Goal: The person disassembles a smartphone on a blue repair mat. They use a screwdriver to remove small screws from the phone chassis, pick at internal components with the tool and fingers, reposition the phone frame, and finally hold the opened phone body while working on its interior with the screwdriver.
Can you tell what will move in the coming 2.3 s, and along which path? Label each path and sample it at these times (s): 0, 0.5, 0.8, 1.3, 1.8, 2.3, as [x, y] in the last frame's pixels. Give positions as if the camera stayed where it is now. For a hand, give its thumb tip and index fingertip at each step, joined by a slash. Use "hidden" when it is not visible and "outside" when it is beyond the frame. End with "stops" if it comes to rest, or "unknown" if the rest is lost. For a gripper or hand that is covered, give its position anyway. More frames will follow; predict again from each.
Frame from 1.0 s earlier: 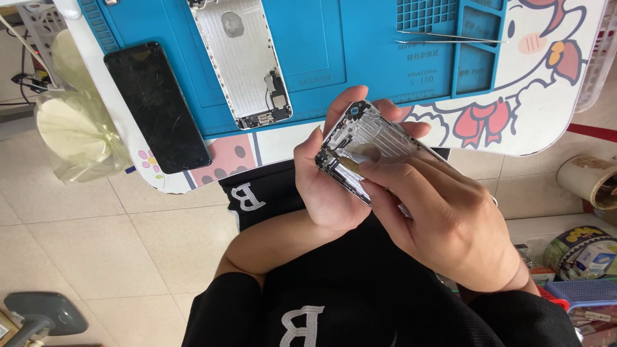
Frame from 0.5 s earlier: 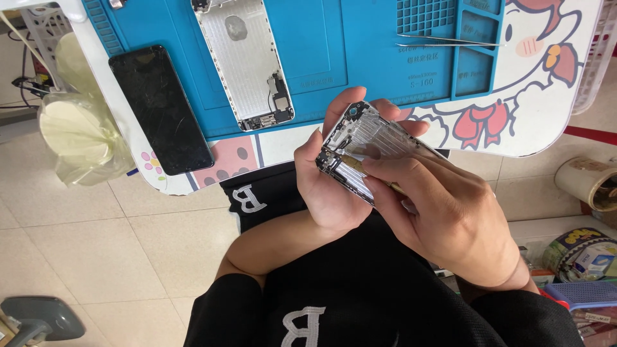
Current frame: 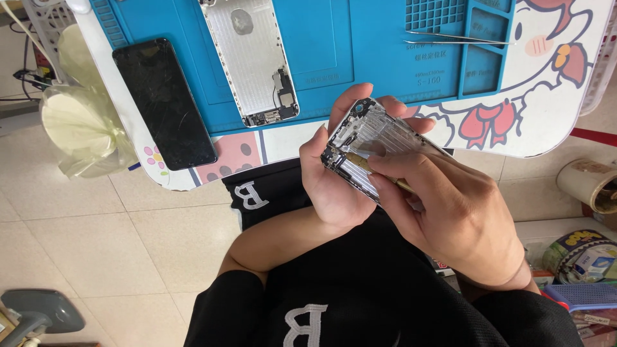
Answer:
silver open phone chassis: [403, 167] [402, 167] [400, 164] [398, 160] [390, 156] [394, 156]
gold precision screwdriver: [389, 178] [389, 175] [372, 169] [368, 173] [362, 167] [368, 168]
left hand: [317, 125]/[363, 103] [318, 124]/[363, 103] [311, 128]/[357, 104] [302, 140]/[350, 116] [295, 134]/[345, 109] [302, 133]/[352, 108]
right hand: [377, 182]/[385, 161] [376, 180]/[383, 158] [370, 187]/[366, 158] [379, 203]/[368, 178] [374, 186]/[356, 170] [348, 176]/[349, 130]

